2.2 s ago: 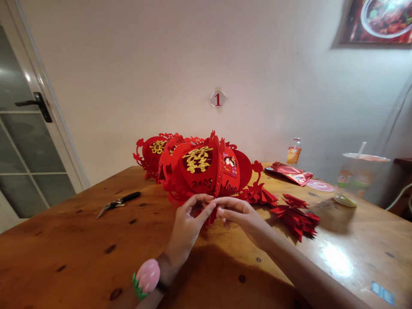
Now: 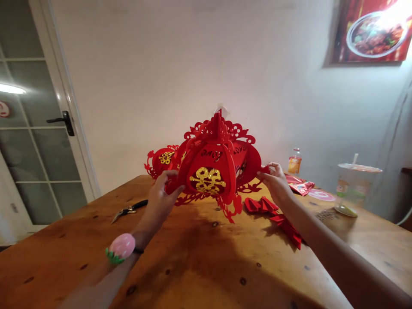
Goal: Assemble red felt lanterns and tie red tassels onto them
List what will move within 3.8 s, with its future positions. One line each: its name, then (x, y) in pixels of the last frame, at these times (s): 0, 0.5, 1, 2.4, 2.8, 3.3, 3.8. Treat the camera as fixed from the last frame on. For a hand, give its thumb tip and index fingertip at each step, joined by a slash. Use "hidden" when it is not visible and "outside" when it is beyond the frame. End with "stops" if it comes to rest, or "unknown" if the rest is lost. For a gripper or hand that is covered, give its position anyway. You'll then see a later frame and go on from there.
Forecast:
red felt lantern: (214, 167) (210, 178) (208, 185) stops
left hand: (183, 185)/(178, 174) (179, 209)/(179, 209) (184, 208)/(182, 209) stops
right hand: (259, 172)/(270, 166) (249, 187)/(256, 183) (248, 190)/(255, 186) (246, 187)/(245, 186) (247, 186)/(248, 187) (247, 188)/(248, 190) (252, 184)/(251, 179)

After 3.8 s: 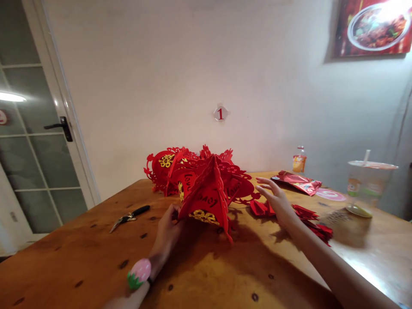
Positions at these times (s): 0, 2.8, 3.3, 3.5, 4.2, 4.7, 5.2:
red felt lantern: (211, 190) (242, 163) stops
red felt lantern: (169, 169) hidden (217, 186) (214, 188) (209, 192) stops
right hand: (258, 186)/(257, 181) (222, 237)/(215, 227) (244, 207)/(246, 204) (241, 209)/(244, 211) (240, 209)/(246, 209) (251, 198)/(253, 203) (230, 154)/(233, 145)

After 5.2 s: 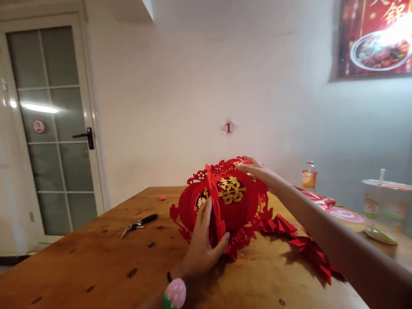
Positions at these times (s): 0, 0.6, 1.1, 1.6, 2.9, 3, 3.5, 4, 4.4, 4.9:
red felt lantern: (222, 204) (214, 189) hidden hidden (220, 212) (221, 213) (218, 210) stops
left hand: (224, 234)/(210, 202) (227, 248)/(236, 230) outside (265, 305)/(287, 294) (261, 305)/(272, 301) (261, 306)/(272, 301) (260, 301)/(268, 302) (261, 297)/(269, 300) (262, 298)/(267, 300) outside
right hand: (240, 168)/(242, 159) (234, 149)/(231, 134) unknown

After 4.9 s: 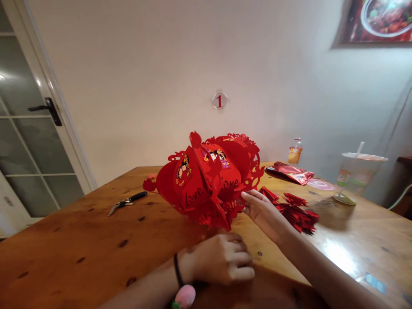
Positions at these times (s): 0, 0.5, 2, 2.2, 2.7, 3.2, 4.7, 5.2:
left hand: (249, 271)/(243, 273) (245, 256)/(241, 256) (242, 250)/(240, 253) (244, 252)/(242, 254) (248, 256)/(245, 258) (247, 256)/(245, 257) (244, 253)/(247, 255) (247, 252)/(247, 255)
right hand: (243, 195)/(244, 193) (241, 199)/(242, 192) (234, 207)/(236, 211) (259, 195)/(258, 197) (323, 204)/(323, 198) (321, 204)/(308, 197) unknown

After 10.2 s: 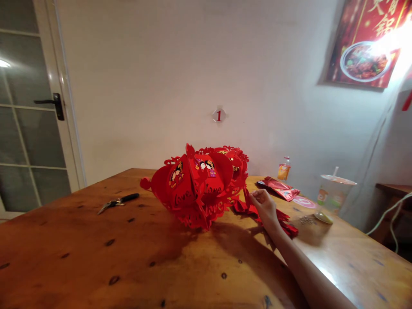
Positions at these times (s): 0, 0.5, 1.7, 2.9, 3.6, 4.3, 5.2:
red felt tassel: (248, 199) (246, 199) (222, 224) (222, 231) (223, 232) (223, 232) (225, 235)
right hand: (250, 194)/(254, 196) (251, 195)/(256, 198) (229, 210)/(238, 210) (228, 222)/(232, 198) (228, 220)/(228, 207) (231, 215)/(233, 207) (227, 218)/(235, 213)

